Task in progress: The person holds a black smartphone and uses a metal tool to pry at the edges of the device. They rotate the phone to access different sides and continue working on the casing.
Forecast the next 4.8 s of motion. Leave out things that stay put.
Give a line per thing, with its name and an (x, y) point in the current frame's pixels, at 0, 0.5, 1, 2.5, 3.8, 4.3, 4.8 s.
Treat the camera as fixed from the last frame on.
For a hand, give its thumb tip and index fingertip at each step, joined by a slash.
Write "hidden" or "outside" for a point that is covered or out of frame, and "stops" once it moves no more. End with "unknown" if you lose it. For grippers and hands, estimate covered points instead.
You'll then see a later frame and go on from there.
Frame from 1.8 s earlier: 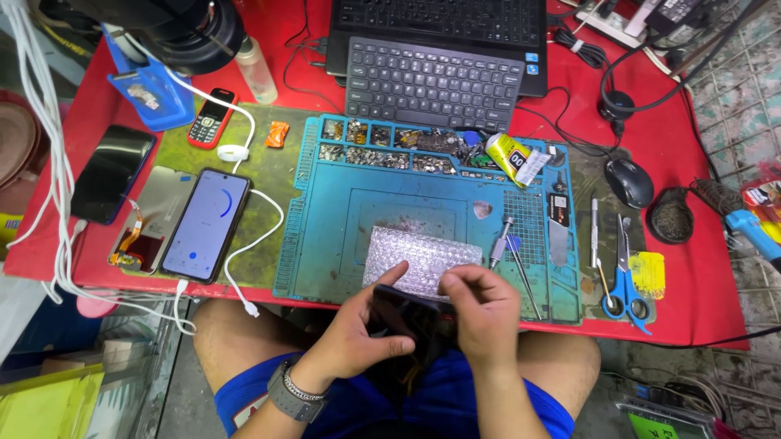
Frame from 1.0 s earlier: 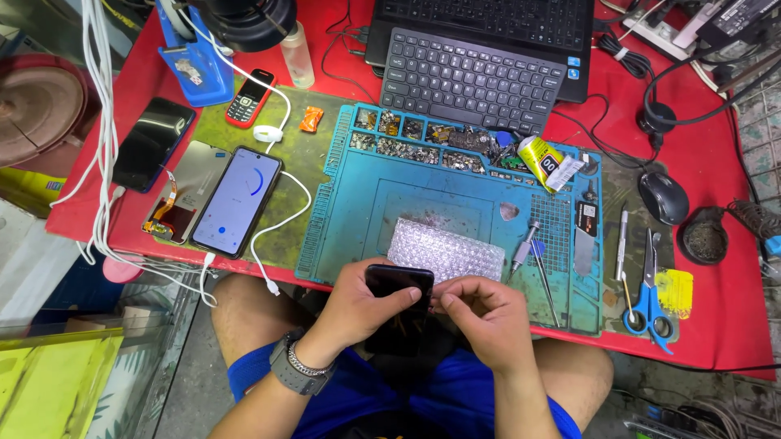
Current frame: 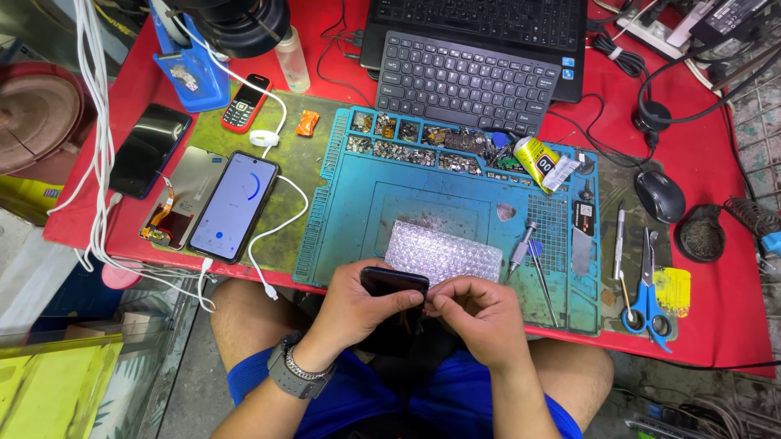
black smartphone with dark blue back: (394, 295) (396, 317) (384, 336) (403, 343) (408, 346) (382, 290) (381, 292)
left hand: (420, 297)/(404, 292) (412, 326)/(390, 311) (386, 365)/(384, 334) (416, 393)/(420, 387) (434, 418)/(407, 364) (345, 228)/(387, 229) (357, 227)/(404, 242)
right hand: (436, 298)/(432, 300) (422, 319)/(423, 328) (401, 348)/(407, 360) (458, 391)/(459, 392) (445, 394)/(444, 379) (606, 284)/(617, 276) (612, 261)/(619, 264)

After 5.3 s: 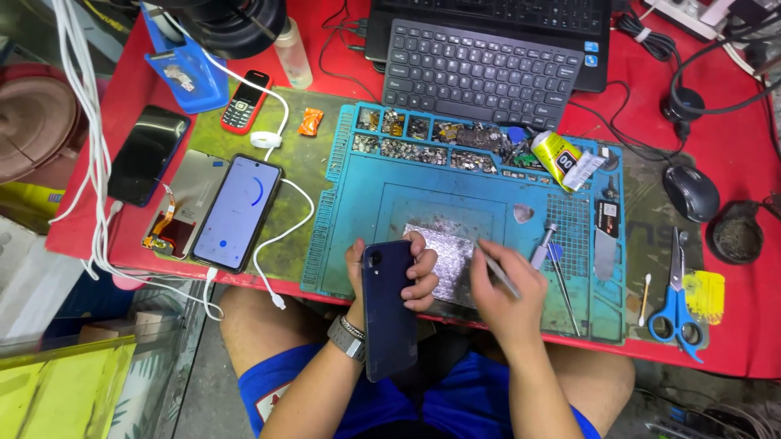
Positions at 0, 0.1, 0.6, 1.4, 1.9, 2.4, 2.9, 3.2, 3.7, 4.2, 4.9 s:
black smartphone with dark blue back: (389, 309) (389, 308) (386, 308) (386, 309) (386, 307) (388, 308) (395, 312) (393, 314) (391, 314) (396, 308) (416, 311)
silver metal craft knife: (498, 270) (485, 314) (406, 324) (408, 326) (409, 331) (415, 335) (427, 307) (429, 303) (429, 301) (562, 331) (603, 371)
left hand: (361, 242)/(412, 257) (360, 242)/(412, 255) (361, 244)/(412, 257) (362, 249)/(412, 259) (362, 246)/(413, 257) (362, 247)/(415, 257) (384, 260)/(426, 264) (387, 263)/(427, 265) (383, 262)/(423, 264) (374, 254)/(419, 262) (384, 257)/(432, 262)
right hand: (478, 254)/(478, 244) (454, 281)/(456, 276) (389, 306)/(399, 316) (390, 307)/(400, 317) (390, 313)/(399, 321) (394, 316)/(402, 323) (400, 291)/(409, 271) (398, 289)/(411, 267) (401, 288)/(414, 268) (525, 315)/(547, 303) (559, 349)/(586, 345)

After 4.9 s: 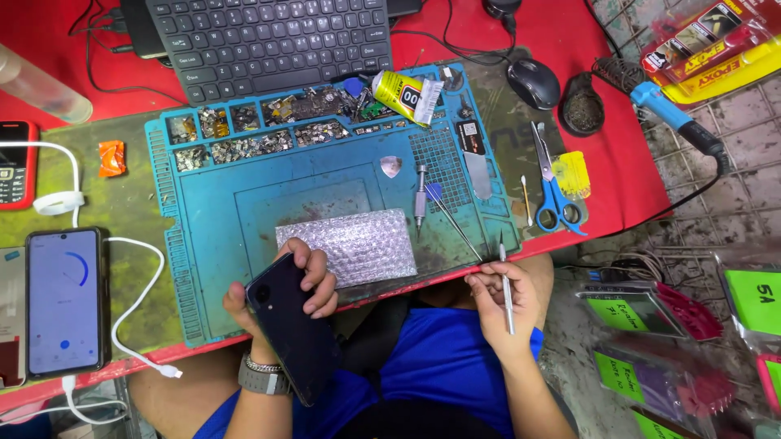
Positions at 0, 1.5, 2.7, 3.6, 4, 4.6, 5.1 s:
black smartphone with dark blue back: (294, 327) (292, 333) (301, 349) (326, 312) (327, 267) (309, 242) (308, 214)
silver metal craft knife: (506, 287) (505, 288) (512, 186) stops
left hand: (228, 290)/(296, 266) (222, 290)/(294, 266) (311, 377)/(290, 317) (279, 283)/(274, 264) (316, 286)/(319, 262) (264, 217)/(277, 201) (265, 210)/(275, 179)
right hand: (471, 280)/(492, 266) (470, 282)/(485, 268) (320, 375)/(331, 366) (349, 337)/(343, 316) (354, 297)/(347, 288) (342, 226)/(278, 256) (347, 187)/(280, 219)

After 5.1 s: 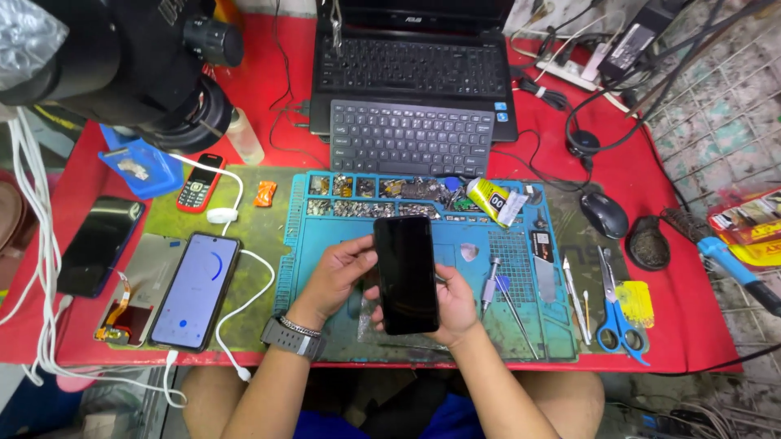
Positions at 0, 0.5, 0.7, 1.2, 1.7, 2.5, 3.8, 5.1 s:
black smartphone with dark blue back: (406, 274) (407, 275) (406, 273) (411, 276) (413, 277) (414, 279) (394, 262) (400, 267)
left hand: (380, 263)/(392, 241) (377, 259)/(384, 252) (381, 260)/(388, 253) (387, 268)/(396, 259) (390, 272)/(397, 265) (392, 271)/(400, 264) (420, 300)/(377, 220) (416, 307)/(394, 225)
right hand: (439, 261)/(382, 273) (438, 267)/(392, 265) (438, 266)/(393, 262) (440, 267)/(396, 262) (443, 269)/(397, 263) (447, 273)/(396, 264) (408, 277)/(407, 267) (413, 286)/(419, 282)

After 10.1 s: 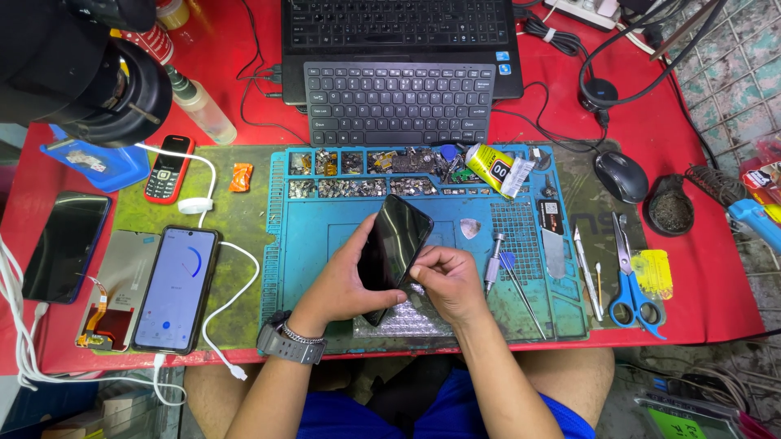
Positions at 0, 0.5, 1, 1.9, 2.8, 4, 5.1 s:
black smartphone with dark blue back: (393, 256) (392, 256) (381, 254) (376, 266) (377, 267) (376, 268) (381, 242)
left hand: (409, 301)/(384, 208) (406, 301)/(382, 210) (380, 252)/(365, 221) (387, 260)/(360, 198) (390, 262)/(364, 200) (390, 263)/(363, 200) (349, 236)/(353, 216)
right hand: (406, 271)/(414, 267) (407, 272)/(414, 267) (408, 257)/(411, 244) (402, 265)/(401, 257) (398, 272)/(400, 264) (400, 273)/(401, 265) (403, 259)/(401, 231)

